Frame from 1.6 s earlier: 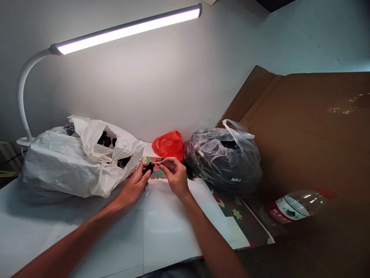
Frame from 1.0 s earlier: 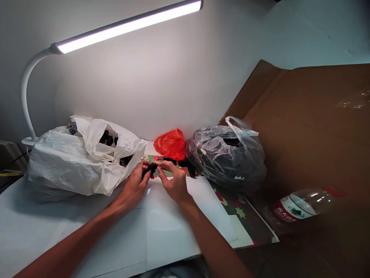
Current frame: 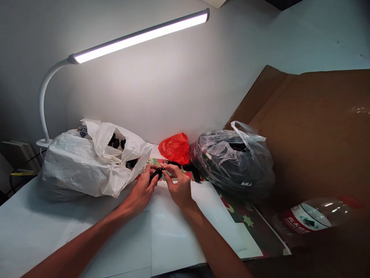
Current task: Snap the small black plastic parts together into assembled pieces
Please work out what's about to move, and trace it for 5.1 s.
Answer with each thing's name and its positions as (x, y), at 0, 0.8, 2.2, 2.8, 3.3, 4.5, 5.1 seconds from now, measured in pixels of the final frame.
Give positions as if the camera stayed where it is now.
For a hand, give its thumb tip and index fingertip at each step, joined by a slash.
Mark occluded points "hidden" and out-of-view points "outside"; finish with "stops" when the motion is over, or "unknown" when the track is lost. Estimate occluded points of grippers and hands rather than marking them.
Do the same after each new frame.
right hand: (164, 171)/(161, 166) (163, 169)/(162, 167) (166, 169)/(159, 171) (161, 174)/(158, 172) (164, 172)/(163, 179) (160, 173)/(164, 179) (161, 174)/(161, 178)

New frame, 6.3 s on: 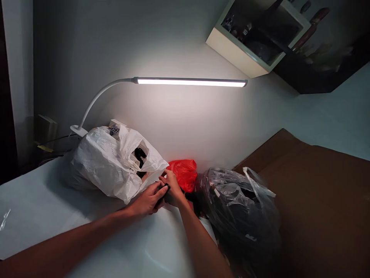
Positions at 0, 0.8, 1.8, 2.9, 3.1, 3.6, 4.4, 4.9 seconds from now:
black plastic housing: (160, 197) (166, 189) (168, 191) (167, 190) (169, 187) (171, 189) stops
left hand: (171, 186)/(167, 193) (170, 189)/(169, 188) (168, 194)/(170, 188) (172, 192)/(172, 191) (176, 188)/(171, 188) (181, 189)/(174, 193) (183, 191)/(172, 199) (184, 194)/(174, 203)
right hand: (158, 175)/(161, 178) (178, 191)/(179, 190) (178, 196)/(177, 187) (176, 192)/(172, 187) (174, 192)/(172, 184) (178, 192)/(173, 184) (175, 195)/(170, 185) (184, 190)/(176, 194)

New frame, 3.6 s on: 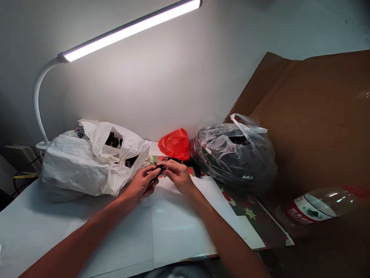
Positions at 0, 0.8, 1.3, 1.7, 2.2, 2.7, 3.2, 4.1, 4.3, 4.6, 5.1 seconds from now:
left hand: (163, 167)/(161, 173) (165, 168)/(160, 179) (167, 171)/(163, 181) (168, 174)/(166, 185) (164, 176)/(163, 181) (156, 174)/(159, 176) (158, 176)/(161, 176) (166, 170)/(160, 177) (167, 170)/(160, 176) (166, 169)/(160, 175) (166, 170)/(156, 178)
right hand: (162, 171)/(157, 165) (161, 174)/(155, 166) (166, 167)/(164, 172) (165, 168)/(166, 177) (164, 168)/(165, 176) (159, 172)/(159, 172) (160, 175)/(158, 172) (160, 175)/(155, 168) (161, 175)/(155, 167) (161, 175)/(155, 167) (162, 169)/(159, 173)

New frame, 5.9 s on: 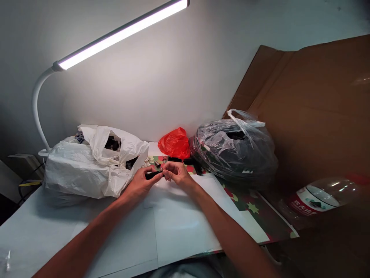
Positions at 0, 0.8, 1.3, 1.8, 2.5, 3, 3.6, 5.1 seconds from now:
black plastic housing: (153, 175) (152, 173) (228, 128) hidden hidden hidden hidden hidden
black plastic housing: (175, 160) (175, 160) (175, 160) (175, 160) (174, 164) (166, 184) (163, 181) (155, 178)
left hand: (165, 172)/(157, 178) (162, 171)/(157, 175) (156, 175)/(156, 170) (153, 174)/(152, 174) (154, 185)/(156, 185) unknown
right hand: (162, 171)/(163, 174) (159, 169)/(160, 171) (241, 125)/(245, 124) (217, 141)/(216, 145) (174, 167)/(173, 166) (158, 187)/(159, 180) (149, 214)/(153, 217) (156, 191)/(157, 190)

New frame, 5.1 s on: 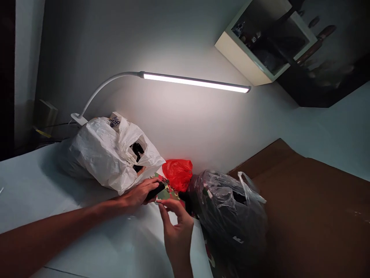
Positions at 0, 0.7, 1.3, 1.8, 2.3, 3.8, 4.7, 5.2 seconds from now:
black plastic housing: (155, 191) (156, 193) (157, 194) (157, 195) (160, 191) hidden (163, 183) (160, 183)
small white insert: (157, 202) (157, 196) (158, 196) (157, 196) (160, 191) hidden (164, 182) hidden
left hand: (161, 182)/(160, 190) (167, 183)/(162, 187) (166, 183)/(161, 186) (166, 183)/(160, 188) (172, 181)/(164, 188) unknown
right hand: (161, 204)/(159, 203) (161, 192)/(161, 195) (163, 192)/(163, 195) (161, 192)/(162, 195) (180, 185)/(178, 186) (157, 174)/(157, 174) (177, 181)/(175, 185) (176, 182)/(173, 185)

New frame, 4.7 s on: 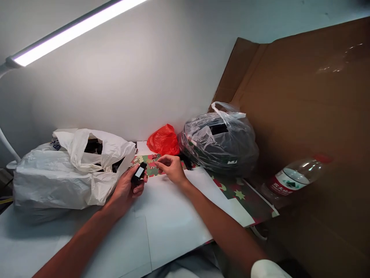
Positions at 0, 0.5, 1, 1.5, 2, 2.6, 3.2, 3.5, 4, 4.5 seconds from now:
small metal clip: (154, 161) (155, 163) (149, 170) hidden hidden hidden hidden hidden hidden hidden
left hand: (143, 163)/(143, 173) (148, 171)/(142, 168) (143, 174)/(144, 169) (141, 175)/(146, 170) (144, 175)/(145, 170) (148, 169)/(146, 168) stops
right hand: (152, 161)/(156, 164) (152, 163)/(153, 165) (150, 170)/(153, 175) (148, 171)/(154, 175) (146, 172)/(146, 170) (149, 168)/(147, 166) (148, 171)/(144, 168) stops

